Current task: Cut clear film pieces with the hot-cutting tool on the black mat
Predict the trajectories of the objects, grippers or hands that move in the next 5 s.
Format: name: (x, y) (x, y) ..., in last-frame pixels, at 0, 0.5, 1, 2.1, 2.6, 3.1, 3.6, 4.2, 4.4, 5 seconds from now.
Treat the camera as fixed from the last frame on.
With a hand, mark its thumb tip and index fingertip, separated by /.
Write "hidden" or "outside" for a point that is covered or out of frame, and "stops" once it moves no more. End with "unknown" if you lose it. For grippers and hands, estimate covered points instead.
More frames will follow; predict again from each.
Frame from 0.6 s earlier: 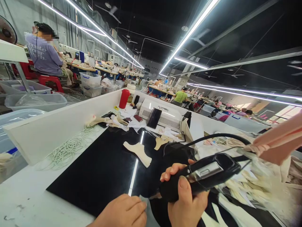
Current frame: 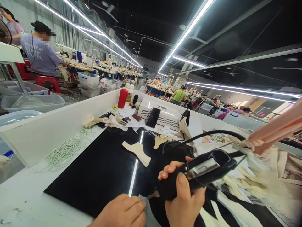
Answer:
black hot-cutting tool: (196, 173) (190, 171) (192, 171) (241, 215) (247, 223) (229, 212) (176, 184) (166, 179) (166, 177) (172, 189)
clear film piece: (148, 213) (147, 212) (148, 213) (148, 215) (149, 217) (143, 208) (130, 212) (127, 209) (126, 210) (125, 212)
left hand: (143, 214)/(143, 217) (144, 214)/(143, 217) (145, 217)/(146, 216) outside/(150, 219) outside/(150, 218) (126, 222)/(139, 205) (113, 210)/(117, 209) (112, 211)/(120, 204) (110, 205)/(121, 201) (109, 201)/(119, 201)
right hand: (178, 168)/(187, 161) (173, 166)/(182, 159) (175, 167)/(183, 159) (216, 203)/(223, 192) (223, 211)/(224, 194) (203, 202)/(204, 183) (156, 179)/(165, 167) (149, 174)/(158, 164) (149, 172)/(159, 164) (152, 183)/(161, 170)

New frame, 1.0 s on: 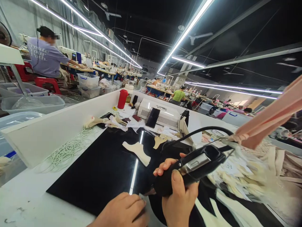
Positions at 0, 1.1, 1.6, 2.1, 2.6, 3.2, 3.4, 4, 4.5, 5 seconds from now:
black hot-cutting tool: (190, 169) (237, 210) (242, 217) (224, 206) (175, 181) (165, 177) (165, 175) (171, 186) (172, 183) (191, 183)
clear film piece: (149, 211) (149, 213) (149, 215) (144, 206) (131, 211) (127, 208) (126, 208) (126, 211) (129, 209) (139, 203)
left hand: (145, 215)/(147, 215) outside/(150, 217) outside/(150, 216) (127, 220)/(140, 203) (114, 209)/(118, 208) (113, 210)/(120, 203) (111, 204)/(122, 199) (110, 200)/(120, 200) (110, 203)/(123, 208) (109, 204)/(123, 213)
right hand: (174, 166)/(182, 158) (214, 199)/(220, 189) (220, 206)/(221, 190) (200, 198)/(202, 180) (155, 177)/(164, 165) (148, 172)/(157, 163) (149, 171)/(158, 163) (152, 181)/(160, 169) (152, 176)/(163, 168) (171, 175)/(181, 168)

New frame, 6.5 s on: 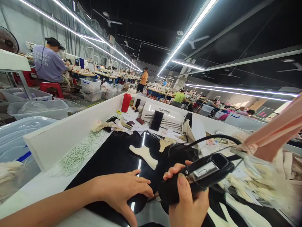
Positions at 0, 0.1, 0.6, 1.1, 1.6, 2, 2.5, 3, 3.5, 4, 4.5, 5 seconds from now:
black hot-cutting tool: (196, 177) (197, 177) (195, 183) (189, 187) (217, 183) (207, 178) (203, 179) (203, 184) (207, 191) (204, 197) (227, 195) (215, 195)
clear film piece: hidden hidden hidden hidden (147, 204) (146, 198) (143, 202) (144, 204) (144, 204) (145, 206) (154, 204) (153, 210)
left hand: outside/(158, 202) outside/(158, 202) outside/(157, 203) outside/(159, 200) (134, 192)/(134, 195) (140, 205)/(150, 188) outside/(156, 199) outside/(156, 201) outside/(156, 201) outside/(156, 200) (144, 204)/(147, 212) (144, 222)/(152, 222)
right hand: (180, 170)/(187, 166) (178, 170)/(186, 166) (178, 176)/(185, 170) (172, 181)/(177, 172) (198, 174)/(204, 170) (187, 171)/(195, 167) (182, 170)/(191, 166) (183, 174)/(191, 169) (184, 182)/(190, 175) (182, 187)/(189, 180) (202, 182)/(213, 179) (192, 186)/(200, 178)

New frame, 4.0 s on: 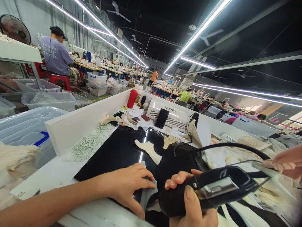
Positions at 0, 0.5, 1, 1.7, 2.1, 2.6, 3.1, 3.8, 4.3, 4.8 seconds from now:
black hot-cutting tool: (209, 190) (231, 192) (220, 190) (218, 185) (213, 190) (211, 194) (232, 193) (230, 193) (240, 198) (243, 190)
clear film piece: (148, 195) (157, 194) (155, 200) (156, 197) (156, 195) (154, 195) (158, 200) (159, 201) (159, 201) (153, 195)
left hand: outside/(159, 191) (147, 194)/(150, 200) (147, 209)/(154, 209) (147, 214)/(157, 208) (149, 221)/(156, 210) (150, 223)/(155, 208) (155, 225)/(163, 209) (152, 226)/(165, 210) (149, 225)/(163, 211) (147, 188)/(154, 181)
right hand: (188, 180)/(194, 174) (207, 178)/(217, 176) (198, 181)/(205, 174) (198, 175)/(207, 173) (193, 181)/(199, 175) (188, 182)/(195, 177) (208, 180)/(218, 177) (208, 180)/(218, 178) (215, 183)/(226, 183) (222, 181)/(225, 180)

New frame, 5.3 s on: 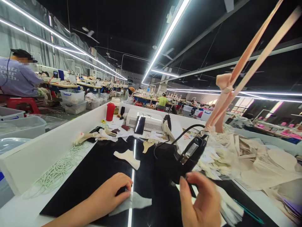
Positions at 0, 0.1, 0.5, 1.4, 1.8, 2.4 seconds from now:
clear film piece: (133, 202) (133, 199) (130, 175) (129, 158) hidden hidden
left hand: (128, 194)/(128, 196) (128, 191)/(129, 193) (126, 169)/(127, 164) (130, 153)/(129, 148) (128, 158)/(132, 159) (180, 221)/outside
right hand: (180, 176)/(188, 168) (154, 186)/(151, 175) (139, 176)/(137, 180) (138, 160)/(132, 161) unknown

